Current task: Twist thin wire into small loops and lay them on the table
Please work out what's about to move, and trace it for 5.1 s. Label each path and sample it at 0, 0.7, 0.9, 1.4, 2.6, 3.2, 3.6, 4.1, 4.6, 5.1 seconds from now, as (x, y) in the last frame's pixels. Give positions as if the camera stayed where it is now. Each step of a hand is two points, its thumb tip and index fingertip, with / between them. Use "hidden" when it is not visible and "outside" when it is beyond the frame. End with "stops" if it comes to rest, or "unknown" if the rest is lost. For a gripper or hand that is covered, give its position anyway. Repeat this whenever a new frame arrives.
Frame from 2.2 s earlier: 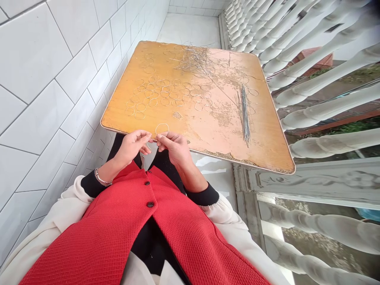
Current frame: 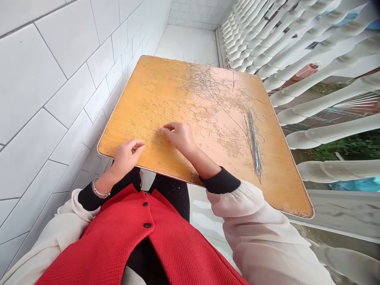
small thin wire loop: (157, 135) (156, 142) (156, 142) (154, 142) (161, 160) (162, 160) (160, 163) stops
small thin wire loop: (154, 124) (154, 124) (154, 124) (158, 129) (160, 150) (158, 148) (157, 147) stops
left hand: (143, 148)/(145, 147) (152, 135)/(152, 128) (156, 131)/(156, 125) (154, 132)/(157, 126) (166, 152)/(160, 152) (167, 147)/(160, 151) (164, 155)/(158, 156) (160, 154)/(156, 157) stops
right hand: (163, 130)/(162, 132) (161, 145)/(159, 144) (162, 145)/(159, 146) (160, 145)/(157, 148) (165, 154)/(158, 153) (169, 153)/(160, 156) (167, 153)/(158, 155) (162, 159)/(155, 156) (162, 158)/(157, 158) (162, 155)/(158, 157)

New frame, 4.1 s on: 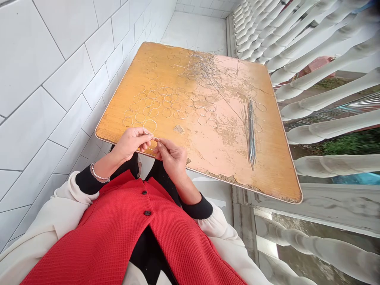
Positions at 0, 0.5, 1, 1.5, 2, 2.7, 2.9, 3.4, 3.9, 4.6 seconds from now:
small thin wire loop: (150, 127) (151, 126) (150, 127) (148, 129) (150, 129) (158, 131) (161, 130) (164, 128) (162, 130) (159, 127)
left hand: (155, 137)/(151, 140) (154, 137)/(151, 141) (155, 139)/(151, 140) (155, 141)/(151, 142) (152, 142)/(151, 142) (157, 141)/(153, 144) (158, 141)/(154, 146) (153, 148)/(153, 148) (156, 141)/(156, 143) (156, 139)/(155, 141)
right hand: (157, 142)/(151, 140) (156, 140)/(153, 142) (157, 138)/(154, 141) (160, 141)/(155, 141) (159, 141)/(153, 142) (163, 132)/(159, 137) (162, 130)/(160, 136) (159, 141)/(159, 139) (160, 138)/(160, 142) (158, 142)/(156, 140)

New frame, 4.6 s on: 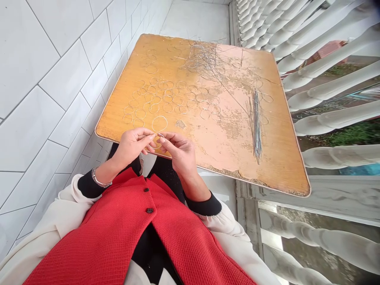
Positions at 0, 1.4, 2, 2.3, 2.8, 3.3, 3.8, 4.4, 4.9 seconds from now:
small thin wire loop: (160, 123) (159, 126) (162, 126) (164, 125) (165, 125) (166, 125) (166, 125) (164, 125) (165, 131)
left hand: (156, 135)/(156, 138) (155, 130)/(150, 132) (159, 127)/(153, 130) (160, 125)/(155, 127) (160, 125)/(155, 127) (162, 136)/(157, 134) (161, 136)/(156, 138) (158, 138)/(154, 139) (157, 142)/(155, 142)
right hand: (159, 138)/(157, 137) (160, 137)/(161, 141) (161, 135)/(161, 137) (160, 134)/(159, 136) (160, 134)/(159, 136) (158, 136)/(159, 137) (161, 138)/(161, 137) (160, 139)/(156, 137) (172, 122)/(162, 127)

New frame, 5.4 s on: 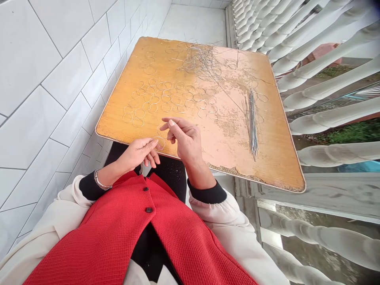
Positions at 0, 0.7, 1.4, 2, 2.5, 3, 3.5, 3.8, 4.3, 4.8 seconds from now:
small thin wire loop: (159, 144) (157, 140) (153, 130) (155, 127) (154, 127) (154, 129) (153, 127) (153, 130) (150, 133) (151, 134)
small thin wire loop: (163, 130) (162, 132) (159, 124) (157, 113) (155, 116) (154, 118) (153, 111) (151, 115) (152, 119) (155, 121)
left hand: (160, 139)/(160, 150) (157, 137)/(156, 146) (151, 123)/(155, 134) (159, 134)/(155, 132) (152, 133)/(152, 131) (153, 135)/(152, 134) (153, 131)/(151, 130) (152, 125)/(148, 127) (151, 125)/(150, 124) (151, 125)/(151, 129)
right hand: (169, 119)/(160, 122) (165, 119)/(161, 130) (166, 111)/(156, 122) (155, 99)/(151, 109) (153, 104)/(152, 115) (154, 108)/(154, 118) (154, 116)/(154, 119) (153, 123)/(153, 127) (150, 128)/(152, 131) (152, 127)/(156, 133)

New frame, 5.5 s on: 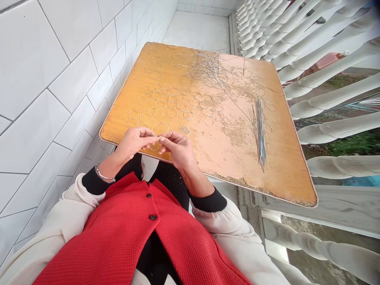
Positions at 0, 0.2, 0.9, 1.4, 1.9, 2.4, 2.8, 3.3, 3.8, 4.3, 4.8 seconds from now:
small thin wire loop: (155, 143) (155, 143) (156, 145) (158, 145) (159, 145) (156, 140) (157, 139) (157, 140) (157, 142) (159, 143) (159, 135)
left hand: (160, 138)/(155, 141) (160, 138)/(155, 141) (158, 139)/(153, 142) (162, 144)/(158, 142) (157, 148)/(157, 143) (157, 136)/(154, 138) (156, 133)/(152, 137) (158, 134)/(155, 139) (157, 136)/(155, 139) (159, 138)/(155, 142) (145, 131)/(146, 129)
right hand: (158, 137)/(160, 140) (161, 136)/(161, 138) (165, 133)/(167, 139) (167, 129)/(168, 136) (164, 130)/(168, 137) (160, 137)/(161, 142) (159, 139)/(162, 144) (160, 138)/(157, 139) (162, 138)/(159, 138) (164, 134)/(162, 141) (158, 126)/(163, 134)

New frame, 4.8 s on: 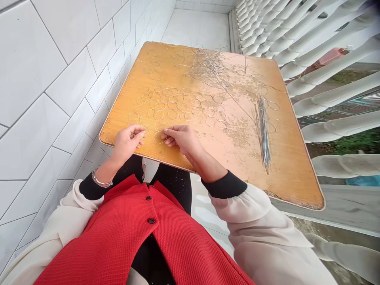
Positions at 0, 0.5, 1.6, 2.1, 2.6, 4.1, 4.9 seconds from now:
left hand: (144, 133)/(145, 131) (146, 139)/(151, 139) (151, 143)/(153, 137) (148, 144)/(152, 140) (147, 147)/(153, 143) stops
right hand: (158, 128)/(163, 136) (171, 140)/(166, 132) (221, 91)/(215, 92) (193, 67)/(194, 61) (218, 60)/(212, 63) unknown

